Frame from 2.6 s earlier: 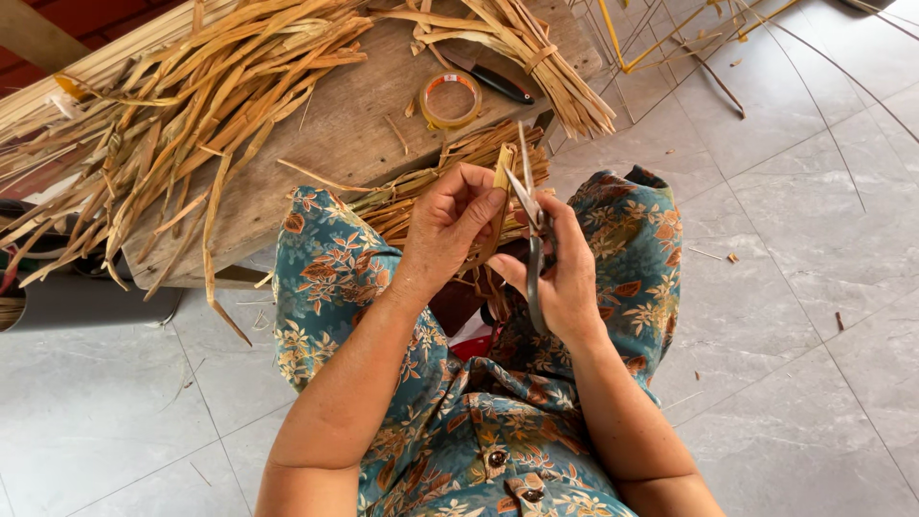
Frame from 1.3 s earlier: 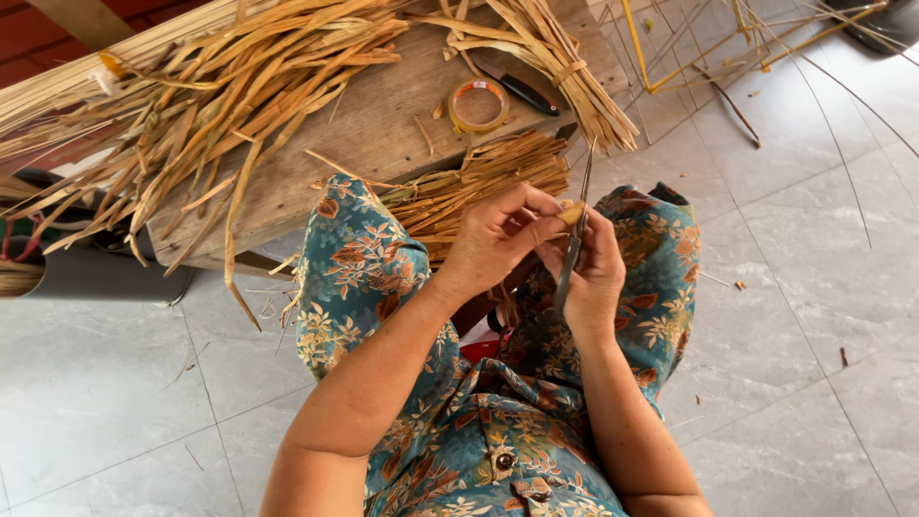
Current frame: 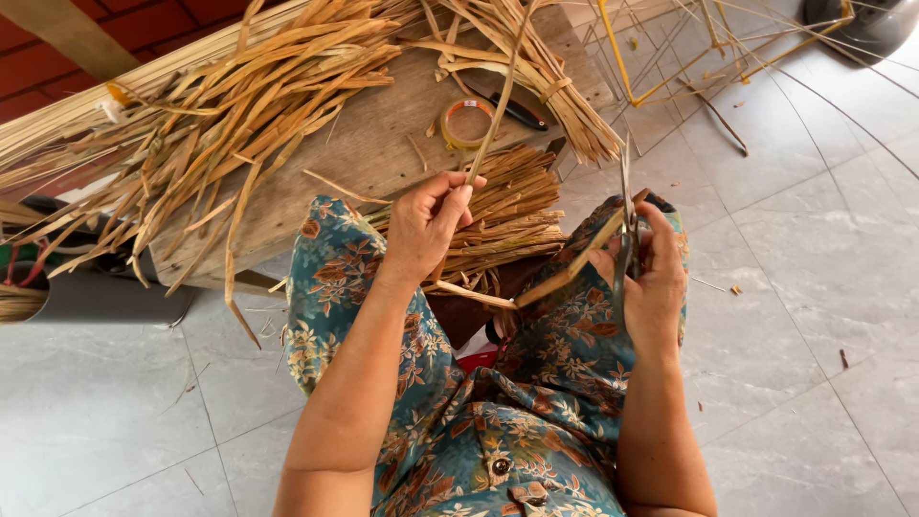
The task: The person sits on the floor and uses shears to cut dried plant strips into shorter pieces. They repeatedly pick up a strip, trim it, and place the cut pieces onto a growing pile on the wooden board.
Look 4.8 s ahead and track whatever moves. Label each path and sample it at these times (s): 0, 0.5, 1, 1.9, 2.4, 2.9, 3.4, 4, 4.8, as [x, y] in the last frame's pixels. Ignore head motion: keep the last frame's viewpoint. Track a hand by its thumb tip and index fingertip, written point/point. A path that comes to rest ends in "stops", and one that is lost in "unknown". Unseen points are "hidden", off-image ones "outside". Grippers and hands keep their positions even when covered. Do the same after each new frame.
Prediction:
large dark metal shears: [627, 227] [603, 236] [591, 231] [532, 211] [560, 223] [581, 212] [585, 221] [595, 219] [548, 228]
brownish dried plant strip: [459, 287] [467, 313] [465, 320] [379, 161] [439, 230] [160, 53] [129, 144] stops
golden dried plant strip: hidden hidden hidden hidden hidden hidden [457, 219] [483, 239] [474, 254]
left hand: [466, 189]/[480, 183] [485, 224]/[491, 213] [485, 215]/[495, 214] [497, 243]/[497, 233] [466, 230]/[469, 224] [316, 80]/[294, 40] [481, 223]/[472, 211] [482, 248]/[478, 239] [498, 221]/[506, 213]
right hand: [588, 253]/[632, 210] [573, 265]/[592, 220] [560, 254]/[564, 233] [530, 239]/[542, 208] [542, 239]/[561, 213] [555, 231]/[569, 213] [565, 224]/[566, 215] [560, 229]/[579, 210] [512, 249]/[532, 216]

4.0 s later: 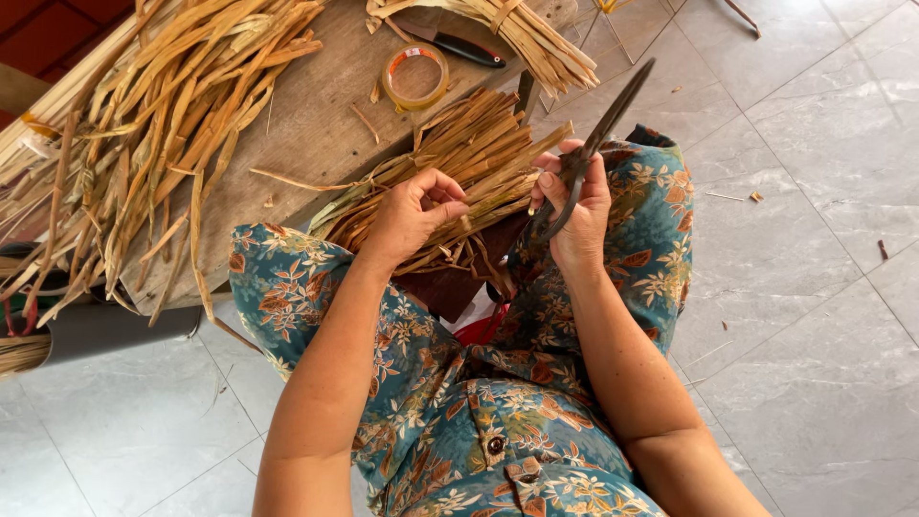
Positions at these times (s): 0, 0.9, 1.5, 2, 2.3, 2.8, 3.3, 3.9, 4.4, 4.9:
large dark metal shears: [583, 155] [532, 175] [505, 191] [510, 187] [520, 174] [681, 144] [539, 172] [510, 185] [512, 186] [470, 226]
golden dried plant strip: [467, 198] [452, 222] [463, 233] [469, 231] [470, 233] [498, 187] [368, 210] [412, 278] [416, 278] [406, 222]
left hand: [468, 208]/[462, 199] [477, 178]/[484, 167] [482, 179]/[484, 175] [489, 179]/[491, 178] [498, 183]/[496, 176] [431, 153]/[454, 152] [339, 137]/[352, 115] [434, 177]/[429, 160] [438, 183]/[436, 167] [365, 148]/[390, 137]
right hand: [545, 174]/[564, 147] [497, 206]/[513, 164] [474, 219]/[500, 170] [486, 213]/[496, 180] [491, 204]/[502, 174] [642, 148]/[658, 124] [527, 193]/[537, 160] [494, 225]/[511, 172] [496, 222]/[514, 179] [454, 260]/[454, 218]

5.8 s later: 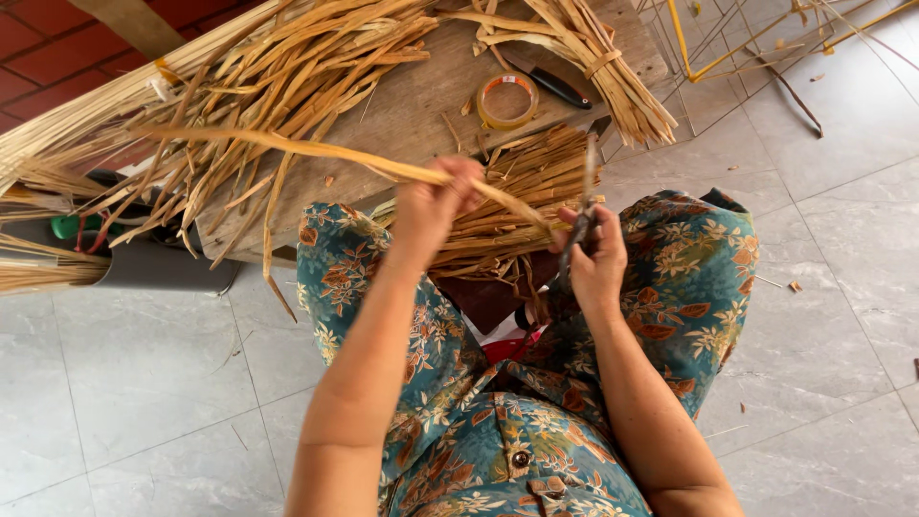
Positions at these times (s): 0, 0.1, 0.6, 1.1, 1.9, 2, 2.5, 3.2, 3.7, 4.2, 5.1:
large dark metal shears: [586, 213] [597, 213] [601, 213] [630, 219] [610, 210] [632, 216] [628, 233] [607, 231] [555, 247] [559, 252] [626, 243]
golden dried plant strip: [373, 161] [330, 117] [244, 56] stops
wide tan dried plant strip: hidden hidden hidden [501, 200] [533, 190] [542, 211] [564, 244] [536, 269] [525, 258] [530, 259] [572, 259]
left hand: [472, 170]/[479, 172] [407, 103]/[417, 110] [410, 105]/[409, 100] [521, 204]/[513, 190] [504, 200]/[515, 191] [511, 219]/[526, 211] [563, 269]/[549, 236] [546, 237]/[547, 230] [522, 214]/[521, 220] [531, 215]/[534, 222] [561, 246]/[569, 245]
right hand: [560, 231]/[578, 211] [568, 226]/[585, 212] [580, 221]/[585, 211] [614, 215]/[611, 208] [586, 218]/[599, 201] [597, 224]/[621, 202] [564, 246]/[606, 211] [552, 252]/[596, 199] [515, 295]/[563, 223] [521, 288]/[553, 240] [595, 245]/[613, 228]

